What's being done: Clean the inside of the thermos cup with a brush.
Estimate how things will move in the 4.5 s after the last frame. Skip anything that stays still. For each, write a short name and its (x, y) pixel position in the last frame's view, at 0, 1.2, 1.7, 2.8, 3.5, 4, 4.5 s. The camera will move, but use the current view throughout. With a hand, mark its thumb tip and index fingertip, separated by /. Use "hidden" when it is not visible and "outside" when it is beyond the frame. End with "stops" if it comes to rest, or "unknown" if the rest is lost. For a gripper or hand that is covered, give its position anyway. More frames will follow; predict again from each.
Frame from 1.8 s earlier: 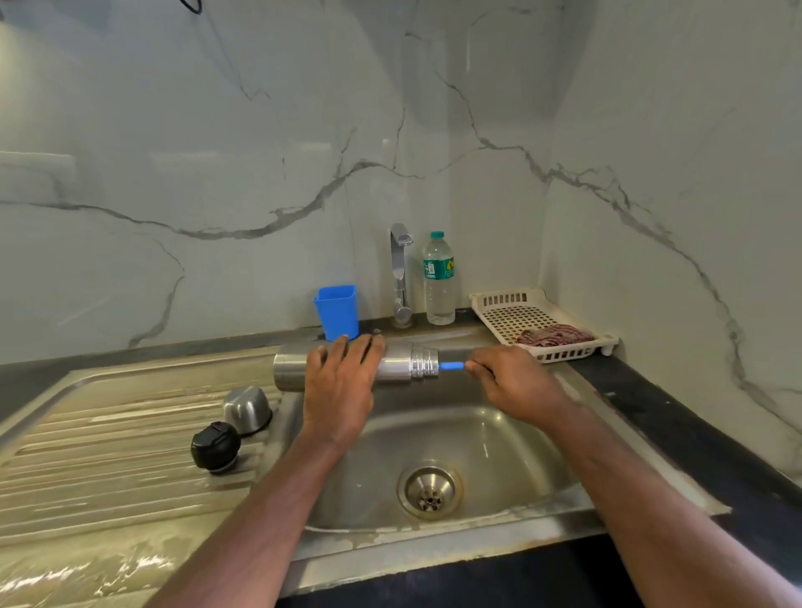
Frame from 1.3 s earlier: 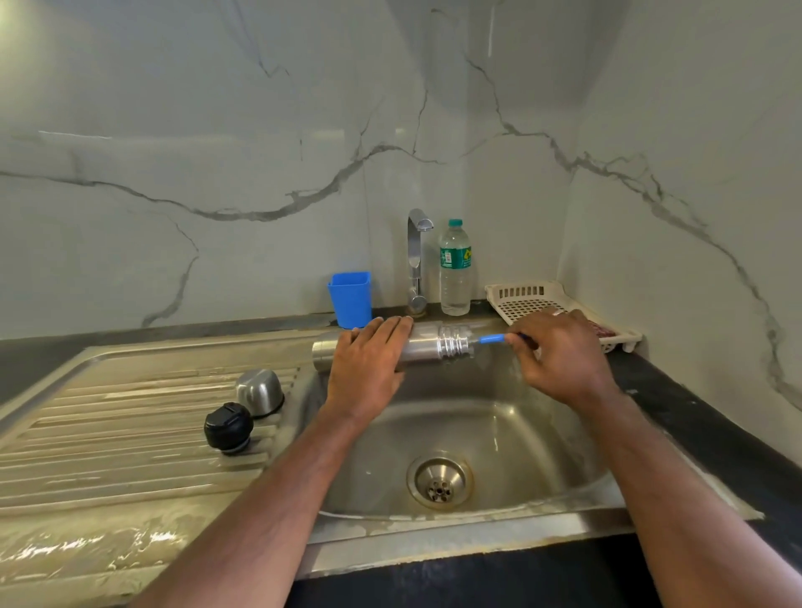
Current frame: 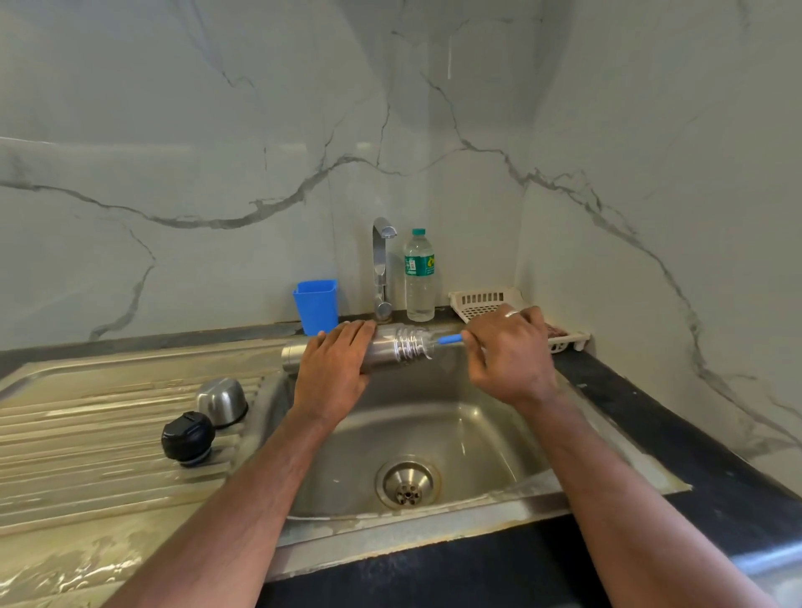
stainless steel thermos body: (358, 351) (356, 354) (365, 355) (360, 345) (362, 347) (374, 348) (363, 343)
blue and white bottle brush: (440, 341) (439, 339) (439, 348) (455, 359) (466, 348) stops
left hand: (367, 383)/(368, 327) (367, 386)/(367, 329) (372, 390)/(375, 333) (365, 377)/(377, 325) (368, 379)/(375, 324) (382, 382)/(387, 325) (373, 372)/(378, 319)
right hand: (471, 336)/(475, 344) (481, 333)/(479, 329) (480, 338)/(491, 339) (486, 352)/(515, 386) (527, 340)/(527, 348) (500, 357)/(487, 340) (531, 348)/(528, 338)

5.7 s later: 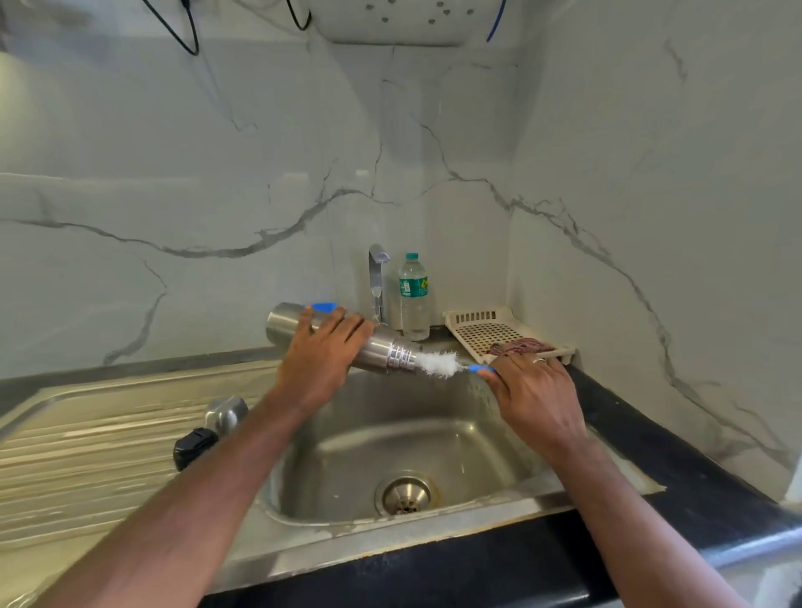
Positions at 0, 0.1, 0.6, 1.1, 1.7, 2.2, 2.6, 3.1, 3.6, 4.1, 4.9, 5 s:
stainless steel thermos body: (341, 341) (328, 333) (312, 332) (251, 296) (352, 363) (333, 372) (343, 372) (338, 394) (341, 391) (340, 387) (357, 399) (349, 393)
blue and white bottle brush: (441, 365) (432, 362) (438, 365) (465, 346) (419, 355) (388, 371) (399, 366) (423, 352) (430, 348) (428, 348) (413, 346) (422, 352)
left hand: (336, 372)/(360, 327) (322, 364)/(350, 323) (304, 359)/(332, 310) (268, 324)/(255, 269) (354, 353)/(342, 341) (321, 348)/(322, 350) (331, 345)/(335, 341) (365, 380)/(340, 354) (367, 376)/(342, 351) (355, 366)/(332, 350) (358, 367)/(352, 358) (336, 355)/(344, 355)
right hand: (484, 367)/(500, 378) (476, 366)/(491, 376) (486, 371)/(503, 390) (518, 364)/(520, 381) (462, 395)/(465, 409) (419, 394)/(431, 409) (425, 384)/(426, 404) (452, 368)/(460, 382) (459, 365)/(466, 378) (456, 368)/(454, 386) (440, 371)/(431, 378) (445, 370)/(439, 381)

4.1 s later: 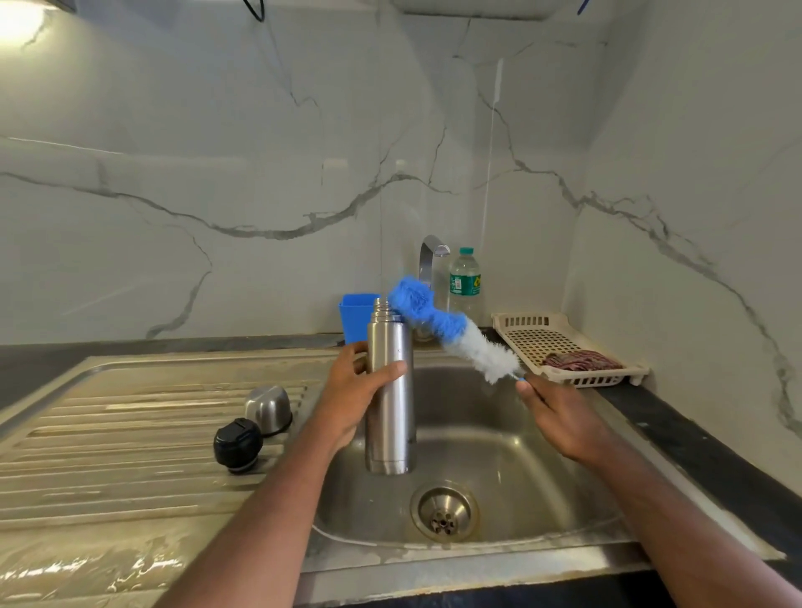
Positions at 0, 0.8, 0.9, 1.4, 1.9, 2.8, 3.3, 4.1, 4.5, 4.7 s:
stainless steel thermos body: (390, 389) (408, 403) (399, 396) (399, 402) (400, 396) (388, 412) (394, 371) (378, 350) (396, 349) (358, 339)
blue and white bottle brush: (487, 355) (470, 351) (481, 358) (479, 366) (474, 359) (478, 364) (452, 363) (454, 362) (460, 350) (465, 371)
left hand: (409, 368)/(383, 347) (412, 369)/(402, 357) (390, 354)/(394, 353) (405, 360)/(400, 359) (395, 350)/(404, 351) (417, 376)/(400, 356) (370, 334)/(372, 331) (367, 335)/(370, 336) (392, 335)/(387, 322) (353, 326)/(356, 319)
right hand: (520, 380)/(515, 400) (501, 381)/(487, 388) (508, 382)/(498, 393) (510, 392)/(510, 411) (505, 385)/(500, 399) (509, 387)/(525, 417) (479, 392)/(486, 424) (493, 395)/(495, 424) (489, 386)/(477, 403) (502, 400)/(500, 421)

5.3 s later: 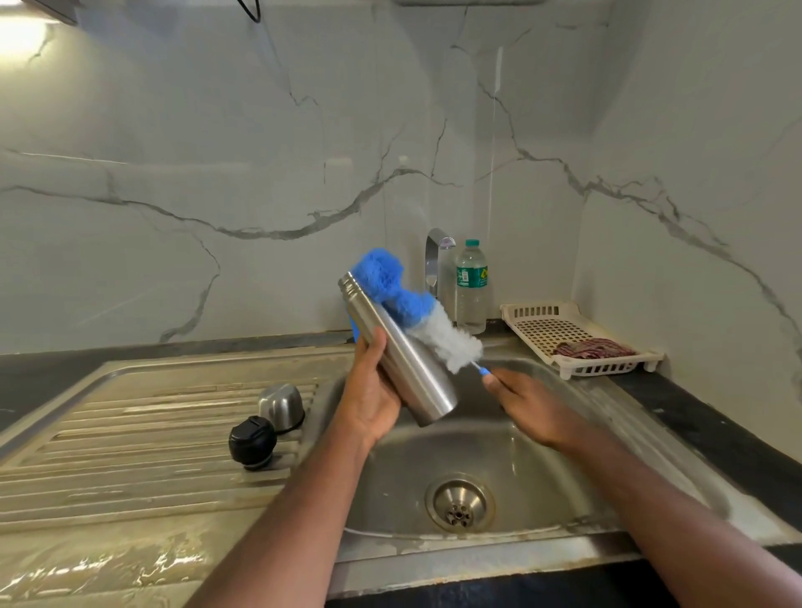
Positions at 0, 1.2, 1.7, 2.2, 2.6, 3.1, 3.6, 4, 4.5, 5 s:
stainless steel thermos body: (399, 350) (399, 357) (392, 358) (389, 356) (404, 362) (391, 362) (380, 359) (398, 364) (394, 362) (389, 364)
blue and white bottle brush: (452, 341) (440, 343) (447, 352) (447, 354) (450, 342) (452, 361) (457, 377) (454, 360) (456, 365) (465, 375)
left hand: (388, 333)/(390, 322) (393, 333)/(389, 323) (369, 335)/(388, 342) (373, 332)/(388, 338) (381, 338)/(402, 349) (374, 337)/(387, 348) (359, 335)/(378, 342) (393, 330)/(399, 342) (387, 327)/(398, 344) (374, 330)/(392, 347)
right hand: (484, 374)/(475, 390) (466, 380)/(467, 407) (477, 380)/(478, 406) (480, 385)/(487, 410) (477, 375)/(480, 404) (482, 390)/(496, 417) (494, 401)/(515, 427) (483, 391)/(501, 420) (489, 396)/(508, 424) (500, 402)/(524, 428)

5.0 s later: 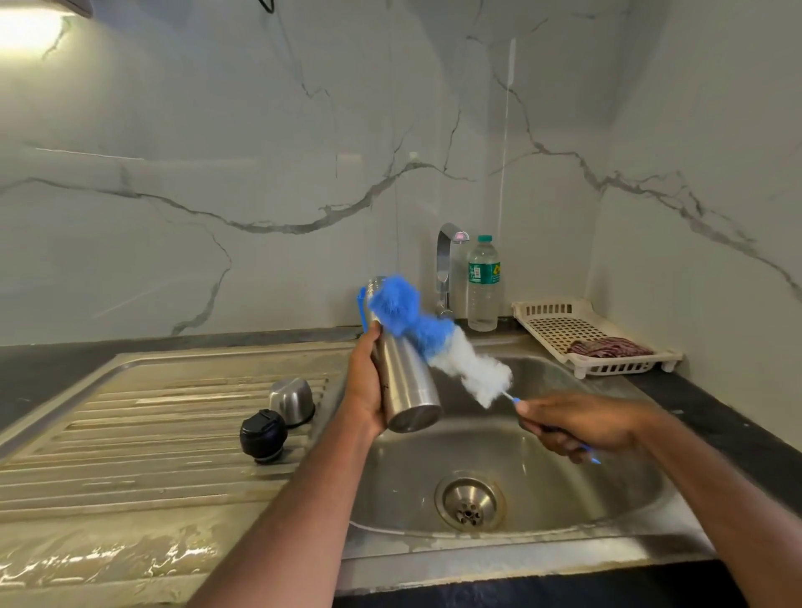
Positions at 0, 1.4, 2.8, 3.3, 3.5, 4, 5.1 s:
stainless steel thermos body: (401, 359) (322, 321) (342, 326) (329, 327) (350, 323) (403, 341) (398, 350)
blue and white bottle brush: (479, 371) (486, 372) (478, 381) (492, 373) (488, 379) (464, 342) (515, 325)
left hand: (386, 324)/(404, 342) (356, 320)/(310, 313) (380, 327)/(338, 311) (368, 318)/(331, 315) (387, 327)/(351, 310) (412, 331)/(395, 322) (426, 355)/(387, 320)
right hand: (515, 399)/(540, 425) (525, 383)/(546, 417) (516, 390)/(538, 421) (531, 386)/(560, 418) (523, 387)/(552, 417) (494, 369)/(516, 409) (553, 350)/(562, 380)

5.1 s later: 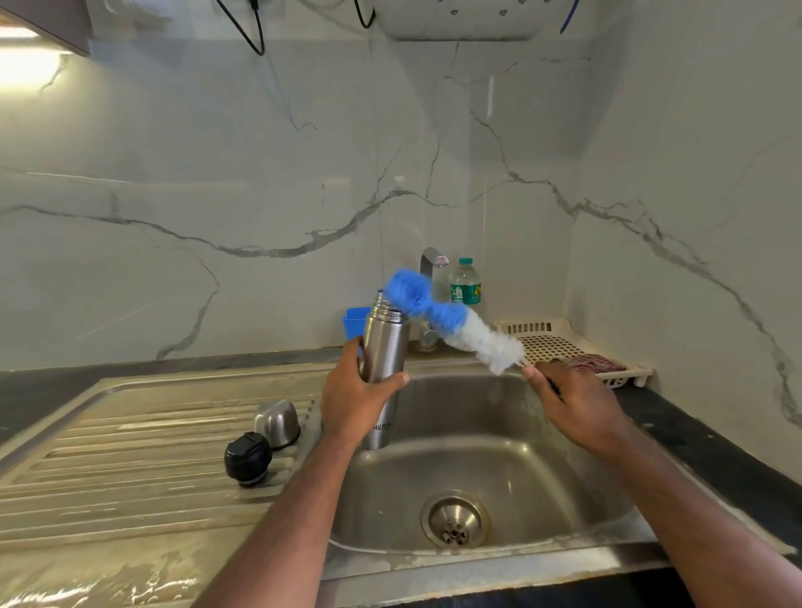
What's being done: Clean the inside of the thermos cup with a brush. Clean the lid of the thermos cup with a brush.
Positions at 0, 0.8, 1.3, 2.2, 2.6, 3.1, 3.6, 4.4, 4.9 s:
stainless steel thermos body: (382, 371) (373, 347) (373, 247) (382, 336) (190, 356) outside (35, 476) (31, 471) (31, 471)
blue and white bottle brush: (493, 345) (490, 392) (491, 386) (465, 390) (360, 385) (223, 407) (232, 416) (289, 412) (346, 376)
left hand: (409, 375)/(372, 342) (357, 371)/(394, 340) (348, 264)/(397, 247) (357, 351)/(398, 341) (164, 372)/(227, 354) outside/(52, 470) outside/(82, 472) (195, 488)/(213, 449) (281, 462)/(259, 442)
right hand: (529, 369)/(538, 397) (524, 400)/(537, 408) (528, 393)/(537, 392) (507, 411)/(508, 412) (413, 407)/(416, 405) (281, 426)/(289, 423) (291, 435)/(296, 430) (346, 428)/(350, 431) (397, 404)/(399, 410)

